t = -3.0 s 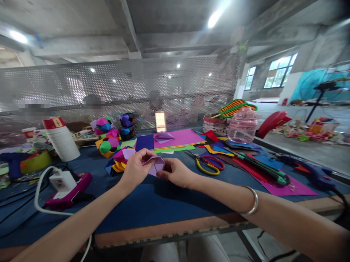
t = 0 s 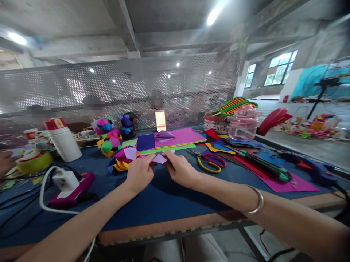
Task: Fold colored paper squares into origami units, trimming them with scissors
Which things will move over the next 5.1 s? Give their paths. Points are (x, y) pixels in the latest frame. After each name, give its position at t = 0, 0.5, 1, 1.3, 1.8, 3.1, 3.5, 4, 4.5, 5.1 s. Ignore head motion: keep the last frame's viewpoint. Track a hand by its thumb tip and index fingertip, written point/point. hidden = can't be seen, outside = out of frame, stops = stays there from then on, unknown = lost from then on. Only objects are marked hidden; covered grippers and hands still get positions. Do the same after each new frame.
left hand: (156, 162)/(155, 158) (157, 161)/(155, 156) (159, 158)/(157, 161) (160, 157)/(158, 164) (165, 162)/(162, 169) (164, 161)/(162, 168) (167, 162)/(164, 169) (162, 157)/(161, 161) (159, 160)/(159, 161) (158, 157)/(157, 159)
right hand: (165, 162)/(160, 160) (166, 161)/(162, 159) (166, 158)/(164, 158) (166, 159)/(166, 160) (165, 163)/(163, 166) (165, 163)/(167, 167) (165, 167)/(167, 172) (163, 162)/(167, 171) (164, 160)/(170, 169) (165, 158)/(172, 166)

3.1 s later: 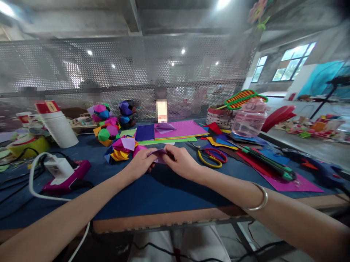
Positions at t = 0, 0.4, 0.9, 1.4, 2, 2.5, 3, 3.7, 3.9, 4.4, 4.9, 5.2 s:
folded lilac origami unit: (160, 156) (160, 155) (157, 147) (157, 148) (158, 144) (157, 150) (156, 152) (132, 141) (132, 142) (126, 144) stops
lilac paper square: (165, 127) (165, 127) (165, 127) (165, 127) (165, 127) (165, 127) (165, 127) (165, 127) (165, 127) (165, 127) (161, 128) (161, 138)
left hand: (163, 152)/(161, 160) (166, 154)/(162, 160) (161, 149)/(159, 152) (158, 151)/(158, 152) (157, 148)/(155, 150) (160, 147)/(159, 153) (160, 149)/(158, 154) (132, 138)/(130, 138) (134, 137)/(131, 132) (161, 157)/(164, 159) (155, 155)/(158, 158) (158, 157)/(162, 160)
right hand: (164, 155)/(165, 159) (164, 159)/(166, 164) (162, 153)/(166, 163) (163, 152)/(169, 161) (165, 149)/(172, 158) (162, 154)/(165, 162) (160, 157)/(164, 164) (164, 158)/(161, 160) (164, 158)/(161, 159) (164, 132)/(165, 127) (163, 128)/(164, 124) (170, 136)/(165, 131)

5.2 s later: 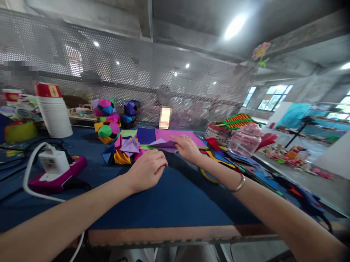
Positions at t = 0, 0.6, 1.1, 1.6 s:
lilac paper square: (165, 144) (170, 175) (169, 186) (178, 183)
left hand: (164, 164)/(167, 168) (168, 174)/(169, 168) (165, 180)/(174, 167) (174, 190)/(179, 186)
right hand: (175, 144)/(170, 138) (182, 164)/(174, 159) (184, 193)/(176, 192) (181, 190)/(179, 192)

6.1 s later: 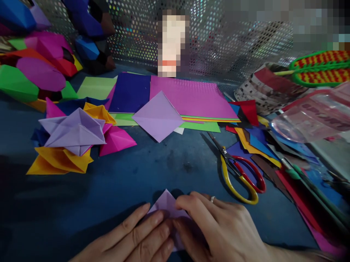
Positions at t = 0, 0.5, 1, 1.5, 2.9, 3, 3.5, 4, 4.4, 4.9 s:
lilac paper square: (168, 213) (171, 220) (172, 222) (175, 225) (154, 230) (154, 231) (153, 233) outside hidden (148, 185)
left hand: outside/(173, 243) outside/(170, 250) outside/(171, 256) outside/(177, 254) outside outside (134, 236)/(133, 256) (154, 205)/(165, 182) unknown
right hand: (182, 216)/(177, 212) (184, 231)/(187, 195) (197, 233)/(196, 199) (229, 232)/(206, 209) (171, 207)/(151, 195) (173, 205)/(152, 194) (166, 205)/(153, 196) (175, 234)/(172, 253) unknown

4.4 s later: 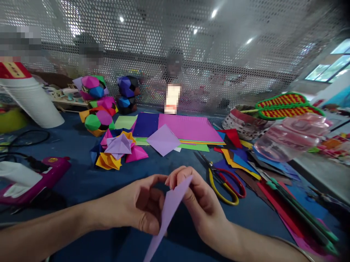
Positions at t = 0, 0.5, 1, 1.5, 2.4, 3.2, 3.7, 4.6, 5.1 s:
lilac paper square: (170, 207) (155, 174) (160, 185) (164, 184) (160, 208) (159, 208) (149, 212) (155, 205) (157, 207)
red and yellow scissors: (221, 180) (221, 180) (221, 180) (221, 180) (221, 180) (216, 177) (167, 196) (190, 182) (203, 175)
left hand: (161, 236)/(177, 189) (156, 176)/(157, 169) (158, 182)/(154, 189) (158, 184)/(137, 197) (157, 205)/(163, 208) (154, 210)/(162, 205) (145, 224)/(164, 177) (143, 224)/(162, 168) (143, 225)/(162, 172)
right hand: (182, 183)/(178, 190) (175, 168)/(173, 164) (165, 182)/(166, 185) (173, 173)/(171, 180) (166, 185)/(164, 186) (210, 176)/(208, 170) (156, 191)/(155, 189) (179, 175)/(178, 176) (191, 168)/(193, 170)

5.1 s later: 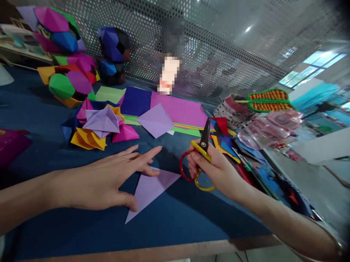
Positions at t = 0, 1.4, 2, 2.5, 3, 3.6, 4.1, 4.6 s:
lilac paper square: (150, 188) (142, 194) (135, 203) (139, 198) (143, 194) (148, 189) stops
red and yellow scissors: (200, 158) (140, 194) (120, 201) (132, 203) (163, 179) (186, 162) (199, 155) (210, 156)
left hand: (135, 205)/(157, 154) (136, 182)/(158, 146) (129, 180)/(163, 153) (131, 180)/(158, 147) (138, 183)/(158, 148) (136, 183)/(157, 150) (135, 182)/(155, 154) (137, 182)/(157, 150)
right hand: (189, 151)/(191, 153) (146, 173)/(152, 178) (128, 179)/(136, 185) (137, 177)/(145, 182) (158, 164)/(162, 172) (177, 153)/(183, 159) (187, 147)/(194, 153) (195, 150)/(198, 155)

